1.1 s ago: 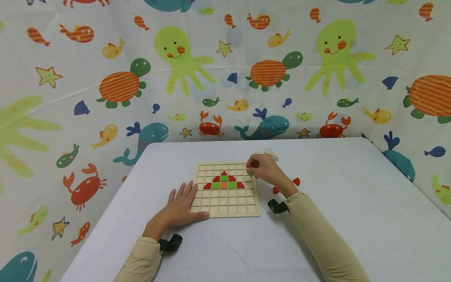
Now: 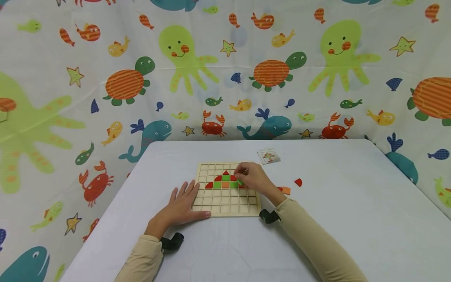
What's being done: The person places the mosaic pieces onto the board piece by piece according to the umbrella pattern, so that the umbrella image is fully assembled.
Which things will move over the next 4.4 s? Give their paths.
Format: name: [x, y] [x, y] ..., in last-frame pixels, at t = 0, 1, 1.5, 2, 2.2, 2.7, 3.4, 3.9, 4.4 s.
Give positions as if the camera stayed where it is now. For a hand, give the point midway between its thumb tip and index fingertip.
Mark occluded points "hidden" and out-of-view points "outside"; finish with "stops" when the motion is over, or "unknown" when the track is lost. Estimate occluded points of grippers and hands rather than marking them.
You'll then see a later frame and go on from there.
green square tile: [237, 177] [231, 178] [225, 185] [222, 188] [223, 189] [224, 192] stops
right hand: [231, 176] [225, 179] [220, 184] [219, 188] [220, 188] [221, 191] [224, 196] [223, 196] [230, 188]

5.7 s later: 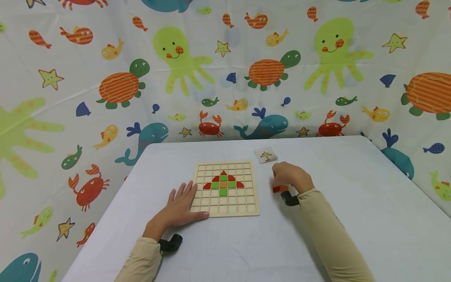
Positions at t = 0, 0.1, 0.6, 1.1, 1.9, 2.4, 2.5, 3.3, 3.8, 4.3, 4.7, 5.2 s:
orange square tile: [284, 189] [284, 189] [283, 189] [281, 188] hidden hidden hidden [268, 167] [258, 168] [246, 175] [240, 178] [231, 188]
red quarter-circle tile: [276, 190] [276, 190] [275, 189] [271, 187] [267, 184] stops
right hand: [272, 184] [273, 185] [277, 188] [272, 187] [270, 187] [270, 180] [269, 178] [264, 169] [252, 169] [239, 174] [232, 179] [223, 189]

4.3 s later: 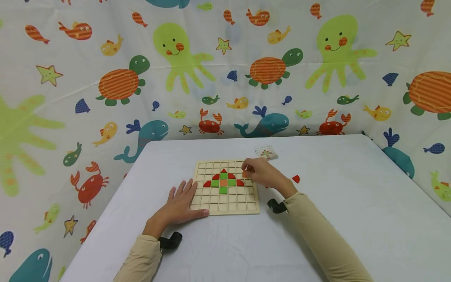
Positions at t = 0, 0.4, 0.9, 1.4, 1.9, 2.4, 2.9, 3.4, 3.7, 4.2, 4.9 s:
orange square tile: [247, 174] [240, 178] [231, 188] [225, 195] stops
right hand: [240, 173] [232, 178] [223, 188] [217, 196] [215, 197] [216, 199] [218, 201] [224, 191] [234, 184] [253, 179] [260, 185]

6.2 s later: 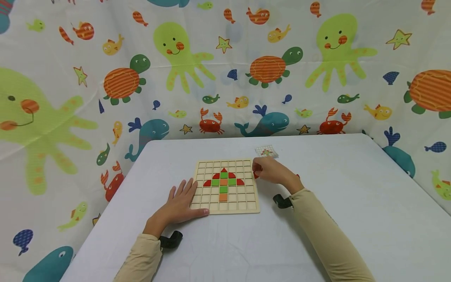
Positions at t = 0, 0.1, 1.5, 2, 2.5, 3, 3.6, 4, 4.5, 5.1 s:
red quarter-circle tile: [256, 174] [254, 175] [227, 195] [224, 206] [225, 205] [224, 206] [222, 206] [217, 207] [216, 207] [221, 206]
right hand: [251, 174] [248, 174] [223, 195] [218, 205] [218, 204] [221, 206] [219, 208] [217, 207] [210, 211] [216, 210]

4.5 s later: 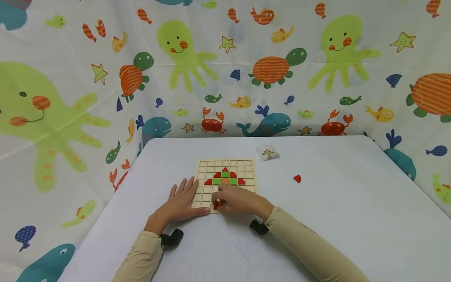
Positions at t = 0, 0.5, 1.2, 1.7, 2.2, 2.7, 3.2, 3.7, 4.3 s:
red quarter-circle tile: [297, 179] [297, 179] [297, 179] [297, 179] [297, 179] [297, 179] [297, 179] [292, 171] [286, 160]
right hand: [211, 209] [217, 208] [217, 210] [218, 207] [226, 194] [278, 169] [292, 178] [291, 175] [279, 164]

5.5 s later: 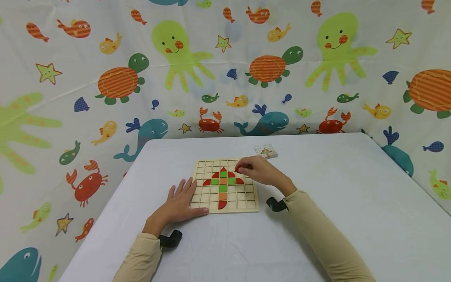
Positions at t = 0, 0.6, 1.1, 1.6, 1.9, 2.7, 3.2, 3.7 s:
red quarter-circle tile: [239, 168] [223, 182] [213, 192] [212, 201] [214, 204] [213, 206] [214, 206] hidden
right hand: [233, 170] [218, 186] [209, 195] [205, 203] [206, 205] [214, 207] [208, 208] unknown

